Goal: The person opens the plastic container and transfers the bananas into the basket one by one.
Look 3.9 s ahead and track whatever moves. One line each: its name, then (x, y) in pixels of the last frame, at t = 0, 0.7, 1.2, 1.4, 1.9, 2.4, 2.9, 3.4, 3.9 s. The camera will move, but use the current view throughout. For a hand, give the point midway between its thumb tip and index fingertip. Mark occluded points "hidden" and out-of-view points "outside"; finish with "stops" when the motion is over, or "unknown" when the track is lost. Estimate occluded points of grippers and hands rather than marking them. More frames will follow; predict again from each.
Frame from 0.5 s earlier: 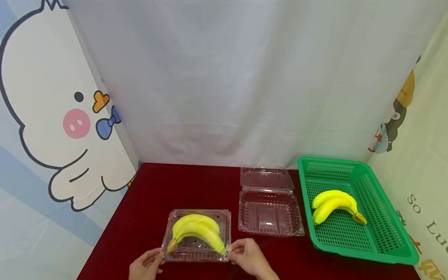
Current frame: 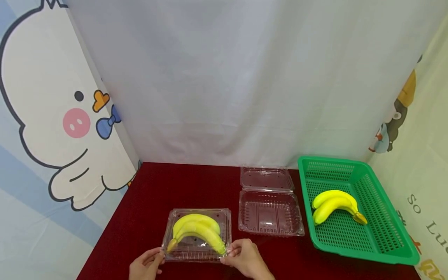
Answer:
right hand: (222, 251) (223, 243) (224, 237) (223, 234) (224, 230) (223, 223) (225, 216) (225, 208) (225, 200)

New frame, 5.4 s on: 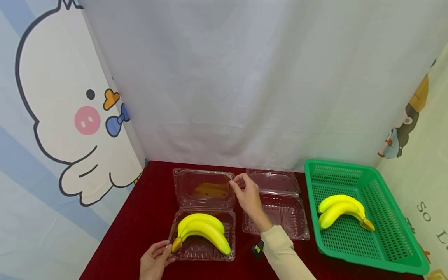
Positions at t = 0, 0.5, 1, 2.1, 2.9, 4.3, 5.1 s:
right hand: (229, 179) (229, 177) (229, 176) (230, 185) (230, 195) (218, 194) (202, 203)

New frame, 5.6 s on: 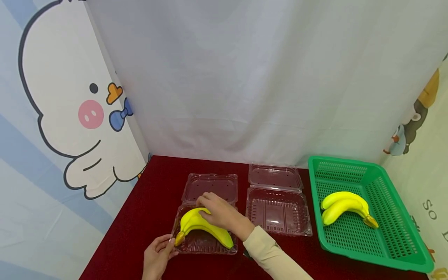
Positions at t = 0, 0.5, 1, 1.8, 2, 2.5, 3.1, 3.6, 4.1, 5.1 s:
right hand: (197, 206) (189, 212) (184, 219) (179, 229) (180, 231) (178, 231) (178, 232) (178, 231) (177, 228) (180, 220)

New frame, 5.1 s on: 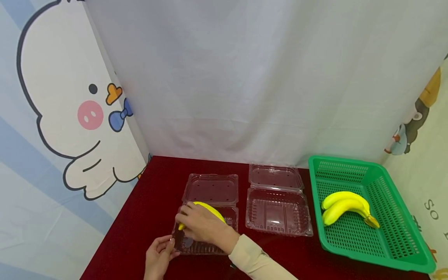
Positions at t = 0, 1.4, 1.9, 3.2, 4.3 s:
bunch of three yellow bananas: (206, 218) (211, 222) (212, 220) (223, 205) (249, 196)
right hand: (180, 221) (199, 207) (206, 204) (238, 187) (272, 183)

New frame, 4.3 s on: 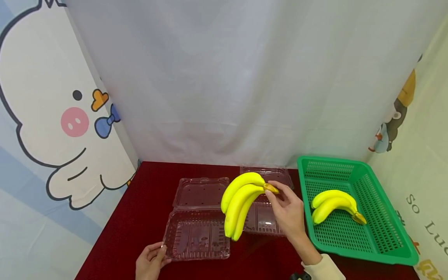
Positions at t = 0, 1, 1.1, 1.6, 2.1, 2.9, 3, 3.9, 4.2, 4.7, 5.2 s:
bunch of three yellow bananas: (239, 198) (268, 193) (272, 192) (291, 192) (309, 193) (333, 201) (337, 202) (353, 215) (354, 218) (352, 221) (349, 224)
right hand: (262, 184) (293, 185) (296, 185) (316, 187) (333, 192) (358, 201) (361, 203) (374, 215) (375, 217) (373, 218) (369, 222)

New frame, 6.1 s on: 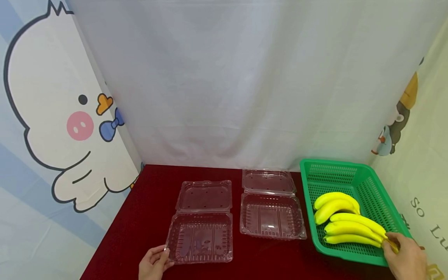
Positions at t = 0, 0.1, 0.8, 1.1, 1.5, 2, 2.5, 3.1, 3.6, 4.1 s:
right hand: (374, 233) (373, 232) (361, 224) (353, 223) (343, 221) (330, 218) (319, 215) (309, 215) (305, 215) (305, 216)

